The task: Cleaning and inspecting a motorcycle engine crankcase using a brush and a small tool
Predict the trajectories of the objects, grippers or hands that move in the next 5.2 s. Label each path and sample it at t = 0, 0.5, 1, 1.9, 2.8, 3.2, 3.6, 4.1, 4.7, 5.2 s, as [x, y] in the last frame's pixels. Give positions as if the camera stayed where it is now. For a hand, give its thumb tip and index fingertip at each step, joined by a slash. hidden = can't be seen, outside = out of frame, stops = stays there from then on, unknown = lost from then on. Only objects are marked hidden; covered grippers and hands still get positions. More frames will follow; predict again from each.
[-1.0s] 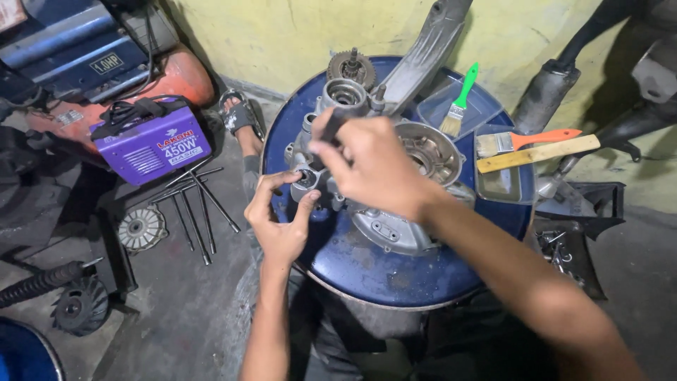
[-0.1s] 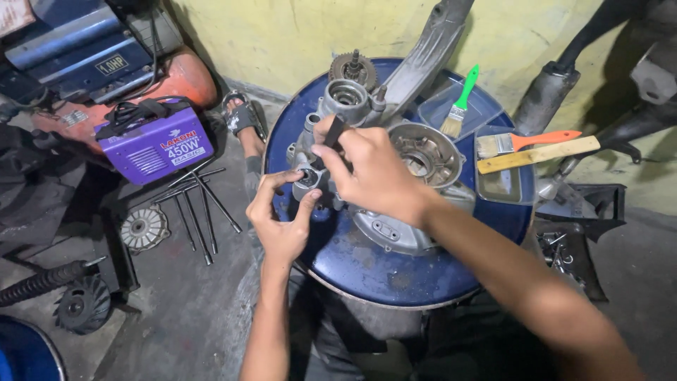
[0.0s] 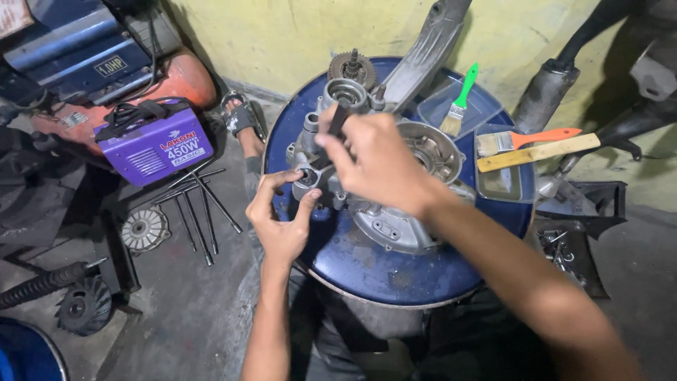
flat black metal scraper tool: [332, 135] [337, 128] [341, 129] [357, 126] [336, 139] [371, 120] [338, 135] [341, 137] [331, 142] [350, 156]
right hand: [320, 139]/[319, 137] [325, 134]/[325, 132] [327, 124]/[329, 126] [339, 124]/[343, 124] [325, 140]/[320, 137] [362, 123]/[363, 119] [327, 145]/[324, 141] [324, 145]/[321, 141] [320, 152]/[320, 156] [346, 154]/[339, 155]

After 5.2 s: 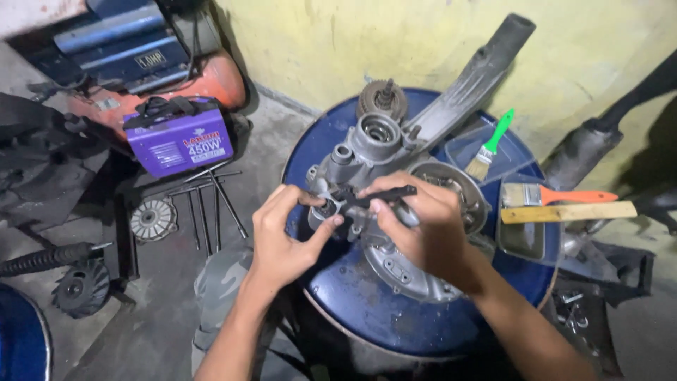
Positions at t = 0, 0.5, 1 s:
flat black metal scraper tool: [376, 197] [375, 187] [369, 182]
right hand: [372, 195]/[364, 194] [357, 189]/[357, 190] [359, 181]/[361, 182]

